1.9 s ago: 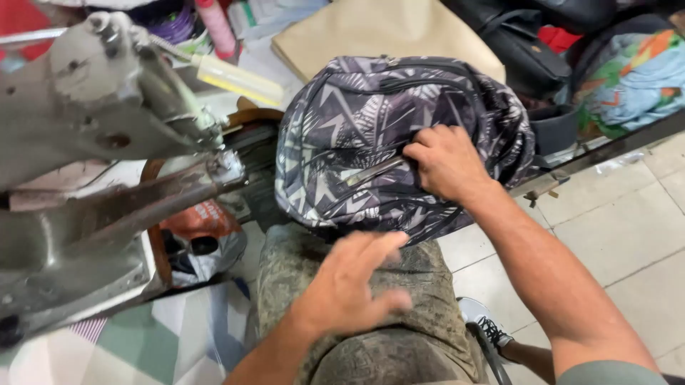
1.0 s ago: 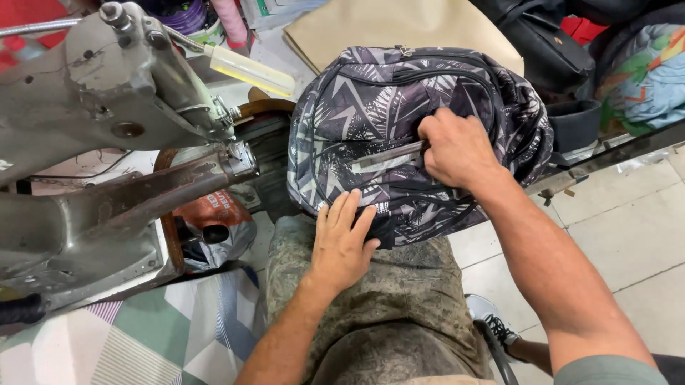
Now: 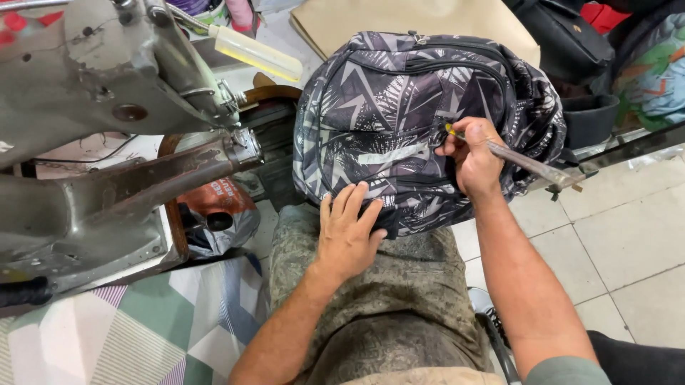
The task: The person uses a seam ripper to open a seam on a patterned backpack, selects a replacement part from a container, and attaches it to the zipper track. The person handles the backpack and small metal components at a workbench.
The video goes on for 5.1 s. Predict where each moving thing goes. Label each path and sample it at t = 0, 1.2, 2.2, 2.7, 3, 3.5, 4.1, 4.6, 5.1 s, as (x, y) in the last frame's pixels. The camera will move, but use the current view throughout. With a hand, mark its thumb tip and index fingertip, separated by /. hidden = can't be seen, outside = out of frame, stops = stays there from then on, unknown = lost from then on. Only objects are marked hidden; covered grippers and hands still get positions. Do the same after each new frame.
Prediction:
long metal seam ripper with yellow tip: (512, 157) (584, 190) (576, 179) (518, 192) (501, 194) (480, 199) (474, 186) (461, 180) (459, 166)
left hand: (382, 233)/(379, 202) (287, 185)/(324, 140) (301, 182)/(335, 136) (388, 182)/(386, 159) (386, 189)/(390, 167) (390, 169)/(390, 150) (388, 163)/(395, 147) (386, 167)/(388, 150) (384, 167)/(386, 149)
right hand: (475, 124)/(457, 125) (574, 160)/(542, 164) (558, 154)/(525, 170) (486, 164)/(464, 173) (456, 167)/(451, 173) (427, 176)/(434, 172) (422, 173)/(422, 167) (413, 174)/(417, 166) (414, 171)/(415, 161)

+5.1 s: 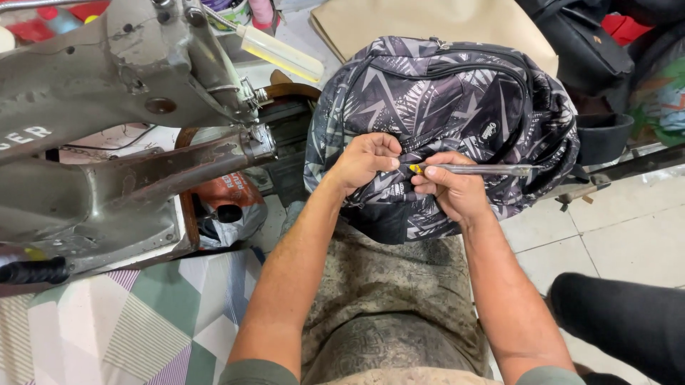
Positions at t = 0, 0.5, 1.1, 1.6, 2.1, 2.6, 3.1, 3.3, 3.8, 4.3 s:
long metal seam ripper with yellow tip: (473, 169) (471, 166) (469, 173) (483, 175) (472, 174) (468, 169) (466, 168) (467, 168) (463, 164) (458, 161)
left hand: (398, 166)/(400, 149) (396, 167)/(399, 148) (394, 168)/(399, 147) (393, 159)/(392, 147) (393, 159)/(384, 147) (394, 160)/(383, 145) (395, 169)/(391, 143) stops

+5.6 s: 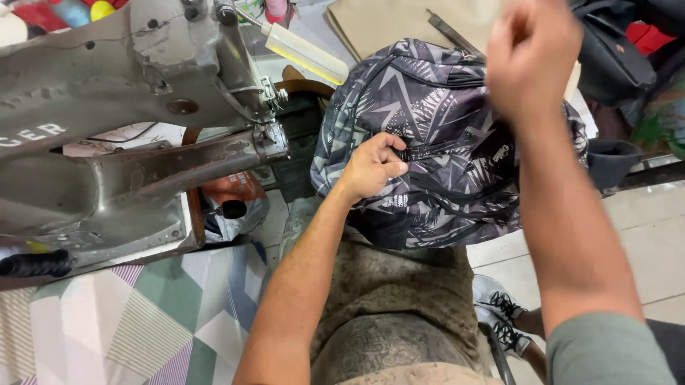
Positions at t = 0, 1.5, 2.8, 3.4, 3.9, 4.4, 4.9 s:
left hand: (405, 166)/(403, 151) (402, 161)/(392, 147) (407, 168)/(400, 156) (404, 175)/(407, 159) (417, 187)/(405, 168) (406, 193)/(402, 176) (396, 188)/(402, 180)
right hand: (510, 24)/(510, 44) (428, 182)/(443, 169) (423, 169)/(436, 178) (421, 167)/(426, 177) (422, 170)/(440, 169) (427, 173)/(442, 148) (407, 188)/(414, 170)

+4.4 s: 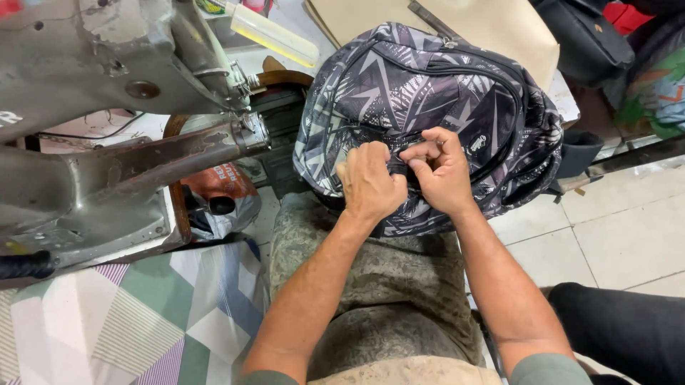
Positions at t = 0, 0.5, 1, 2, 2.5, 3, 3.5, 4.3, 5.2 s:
black and grey patterned backpack: (428, 127) (428, 128) (424, 131) (423, 131) (424, 128) (425, 130) (432, 104) (449, 99) (441, 117)
left hand: (392, 180)/(386, 162) (381, 175)/(386, 166) (379, 171)/(378, 157) (381, 165)/(376, 153) (381, 166)/(375, 154) (382, 165)/(365, 151) (380, 123)/(371, 141) (392, 160)/(387, 142) (406, 146)/(406, 150)
right hand: (411, 159)/(424, 133) (391, 174)/(397, 155) (397, 164)/(414, 154) (394, 159)/(414, 142) (402, 154)/(418, 160) (401, 167)/(411, 195) (387, 96)/(419, 139) (394, 136)/(426, 91) (412, 161)/(439, 141)

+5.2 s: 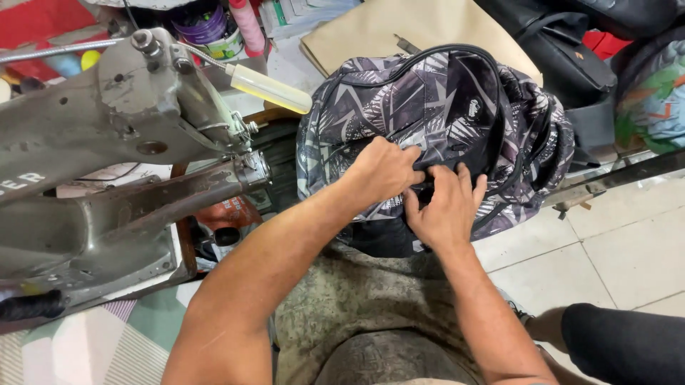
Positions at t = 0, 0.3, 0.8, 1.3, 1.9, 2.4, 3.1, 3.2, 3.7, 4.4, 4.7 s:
black and grey patterned backpack: (433, 148) (436, 137) (441, 124) (438, 127) (436, 130) (438, 132) (436, 125) (437, 127) (439, 128) (436, 130) (433, 129)
left hand: (402, 176)/(403, 179) (393, 168)/(395, 161) (383, 155)/(381, 147) (380, 147)/(383, 146) (387, 150)/(390, 147) (385, 151)/(389, 146) (379, 152)/(378, 160) (376, 154)/(379, 162) (385, 176)/(388, 161) (389, 175)/(386, 166) (392, 172)/(389, 165)
right hand: (409, 191)/(432, 171) (418, 165)/(430, 167) (410, 145)/(420, 145) (390, 150)/(394, 137) (393, 162)/(394, 143) (390, 166)/(392, 165) (391, 170)/(387, 175) (392, 178)/(388, 178) (402, 197)/(392, 190) (401, 173)/(418, 161) (406, 168)/(416, 154)

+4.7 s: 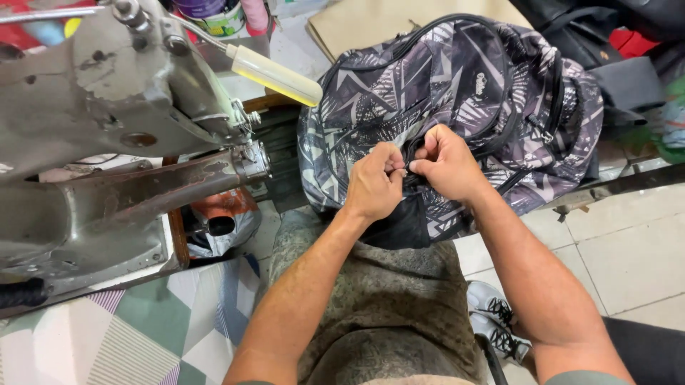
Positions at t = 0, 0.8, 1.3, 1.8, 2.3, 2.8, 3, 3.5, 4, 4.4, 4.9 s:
left hand: (401, 171)/(399, 165) (400, 165)/(418, 162) (401, 160)/(401, 167) (392, 160)/(390, 163) (393, 160)/(391, 167) (395, 163)/(397, 162) (392, 164)/(399, 160) (389, 161)/(397, 162) (410, 160)/(398, 164) (398, 182)/(393, 164) (397, 182)/(390, 164)
right hand: (414, 167)/(426, 153) (417, 167)/(422, 147) (411, 174)/(420, 152) (401, 172)/(400, 160) (404, 169)/(397, 165) (398, 172)/(396, 165) (397, 175)/(395, 163) (399, 183)/(396, 167) (407, 174)/(400, 167) (433, 171)/(436, 154) (416, 168)/(409, 166)

